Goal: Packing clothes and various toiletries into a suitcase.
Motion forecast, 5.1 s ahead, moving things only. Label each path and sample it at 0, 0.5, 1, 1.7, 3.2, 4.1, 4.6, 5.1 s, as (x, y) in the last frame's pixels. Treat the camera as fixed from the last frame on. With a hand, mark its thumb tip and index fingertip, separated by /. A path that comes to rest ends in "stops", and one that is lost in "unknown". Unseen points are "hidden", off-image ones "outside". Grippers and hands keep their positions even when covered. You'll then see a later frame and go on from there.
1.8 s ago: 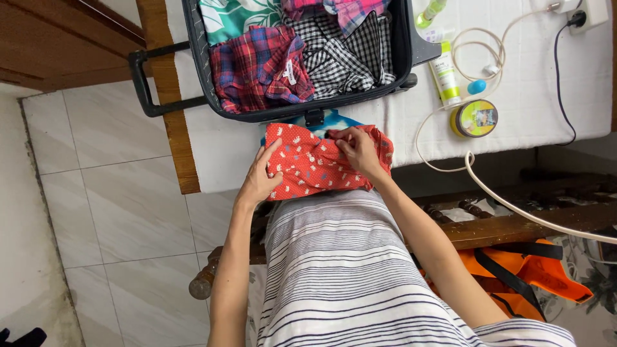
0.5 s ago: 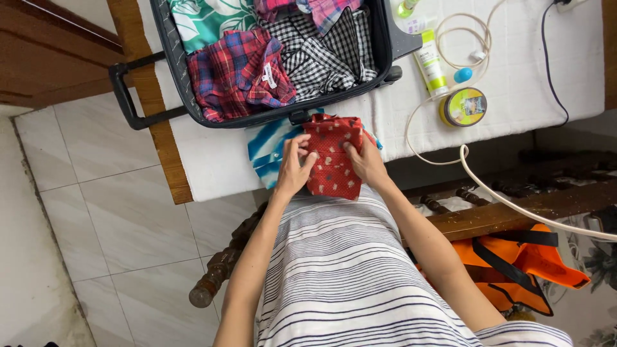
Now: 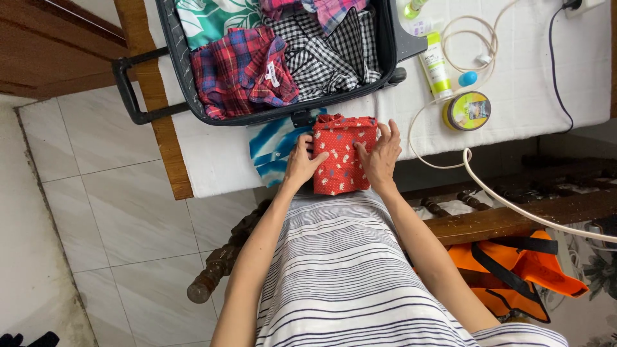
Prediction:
red patterned shirt: (343, 154) (342, 155) (343, 156) (342, 154) (338, 161) (327, 131) (299, 90) (258, 48)
left hand: (328, 154)/(311, 139) (330, 159)/(317, 117) (318, 127)/(318, 123) (323, 141)/(310, 125) (307, 173)/(323, 160) (276, 149)/(289, 119) (275, 122)/(256, 83) (231, 74)/(219, 38)
right hand: (356, 142)/(380, 122) (339, 153)/(349, 126) (340, 153)/(348, 127) (339, 153)/(348, 127) (387, 118)/(342, 134) (356, 136)/(365, 83) (328, 89)/(335, 65) (286, 45)/(280, 17)

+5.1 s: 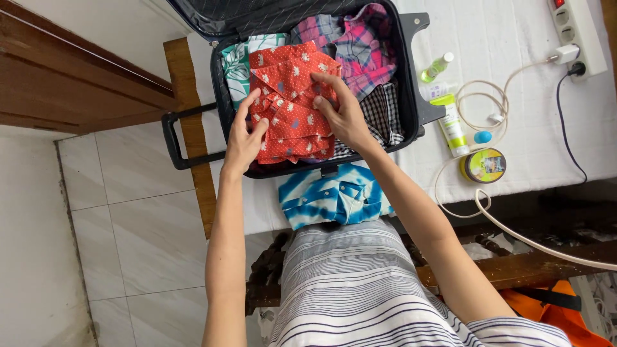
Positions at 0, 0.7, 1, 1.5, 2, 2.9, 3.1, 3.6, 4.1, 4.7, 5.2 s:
red patterned shirt: (293, 102) (282, 80) (284, 80) (278, 84) (280, 86) (274, 85) stops
left hand: (266, 120)/(258, 90) (263, 60)/(272, 40) (266, 64)/(267, 44) (280, 90)/(259, 65) (279, 89)/(262, 70) (293, 129)/(274, 104) (303, 148)/(286, 122) (308, 161)/(297, 138) (303, 204)/(294, 189) (298, 206)/(283, 196) (297, 203)/(292, 198)
right hand: (315, 99)/(312, 77) (283, 139)/(303, 99) (295, 107)/(299, 89) (280, 84)/(273, 55) (279, 85)/(276, 58) (299, 124)/(302, 97) (316, 145)/(318, 119) (325, 153)/(331, 127) (353, 183)/(356, 169) (355, 187)/(369, 171) (348, 183)/(365, 165)

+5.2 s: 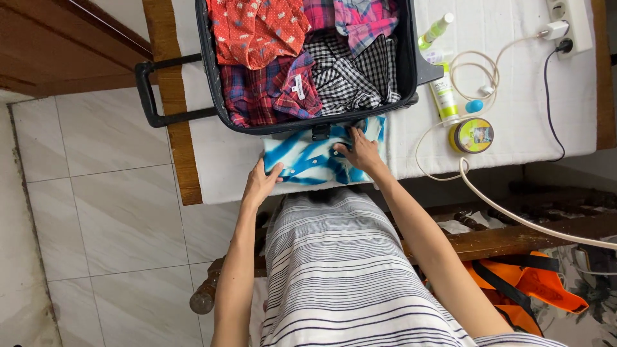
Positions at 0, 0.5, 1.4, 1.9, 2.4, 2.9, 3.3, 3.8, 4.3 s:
blue and white tie-dye shirt: (321, 157) (324, 164) (345, 153) (342, 154) (341, 153) (341, 151) (346, 152) (374, 145) (366, 147)
left hand: (281, 163)/(276, 158) (282, 176)/(277, 165) (290, 190)/(297, 188) (291, 187)/(292, 184) (300, 180)/(301, 161) (292, 176)/(284, 152) (304, 180)/(299, 154) (344, 161)/(357, 145) (343, 171)/(339, 151)
right hand: (334, 144)/(352, 126) (331, 152)/(338, 142) (373, 174)/(373, 162) (337, 161)/(333, 138) (344, 163)/(343, 144) (337, 164)/(340, 146) (335, 148)/(332, 149) (354, 158)/(358, 144) (393, 137)/(401, 130)

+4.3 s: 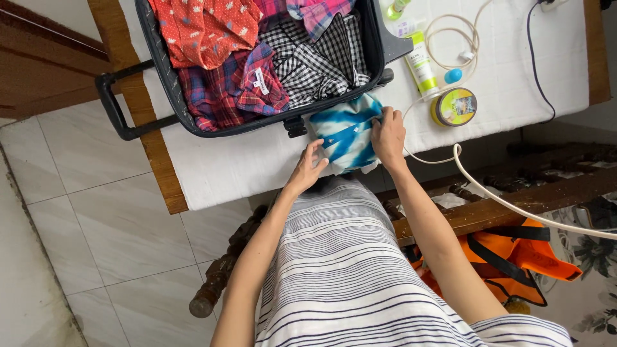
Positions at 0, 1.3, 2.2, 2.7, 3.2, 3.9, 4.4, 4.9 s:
blue and white tie-dye shirt: (347, 133) (344, 140) (326, 147) (323, 151) (329, 154) (321, 110) (304, 62) (308, 73)
left hand: (327, 160)/(321, 140) (329, 154)/(318, 138) (313, 158)/(308, 154) (310, 166)/(294, 142) (315, 168)/(309, 147) (301, 139)/(283, 106) (285, 87)/(267, 50) (305, 113)/(291, 55)
right hand: (374, 119)/(381, 111) (361, 116)/(358, 121) (348, 142)/(351, 130) (337, 145)/(349, 125) (345, 145)/(346, 132) (359, 94)/(354, 83) (327, 56)/(331, 33) (298, 101)/(301, 50)

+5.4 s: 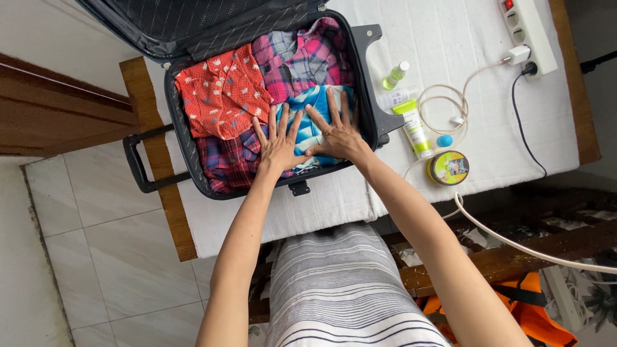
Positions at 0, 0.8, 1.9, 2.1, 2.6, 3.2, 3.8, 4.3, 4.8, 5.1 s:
small green bottle with white cap: (395, 75) (395, 75) (395, 75) (395, 75) (395, 75) (376, 66) (389, 18) outside outside outside
left hand: (310, 160)/(299, 110) (310, 158)/(297, 112) (304, 149)/(294, 117) (304, 150)/(295, 117) (302, 141)/(289, 124) (314, 111)/(305, 84) (302, 87)/(292, 60) (246, 10)/outside outside outside
right hand: (306, 157)/(305, 107) (303, 156)/(304, 109) (318, 129)/(327, 110) (318, 128)/(328, 110) (324, 120)/(329, 104) (374, 65)/(384, 37) (382, 23)/(400, 13) outside outside outside

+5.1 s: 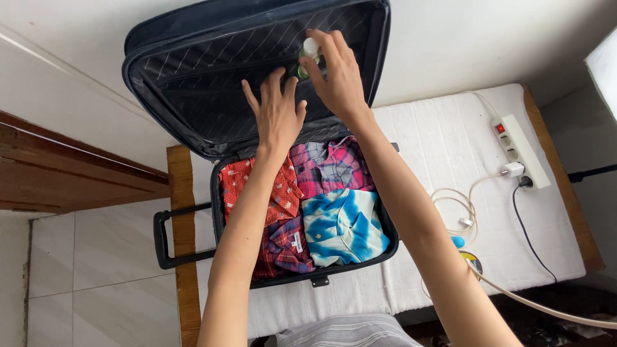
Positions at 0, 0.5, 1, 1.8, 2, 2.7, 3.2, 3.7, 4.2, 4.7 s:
small green bottle with white cap: (308, 60) hidden hidden (345, 110) stops
small white tube: (414, 211) (414, 211) (414, 211) (414, 211) (414, 211) (414, 211) (414, 211) (401, 215) (392, 218) (402, 194)
left hand: (302, 104)/(292, 79) (303, 104)/(295, 79) (308, 103)/(299, 75) (316, 138)/(311, 96) (322, 163)/(317, 127) (359, 232)/(356, 202) (376, 258)/(372, 228) (373, 256)/(368, 225) (369, 251)/(362, 220) (362, 246)/(352, 215)
right hand: (306, 56)/(312, 28) (328, 56)/(323, 40) (338, 65)/(338, 58) (328, 117)/(343, 84) (338, 149)/(354, 118) (384, 211)/(395, 193) (419, 232)/(427, 226) (403, 216)/(405, 201) (404, 218)/(400, 207) (407, 209)/(409, 195)

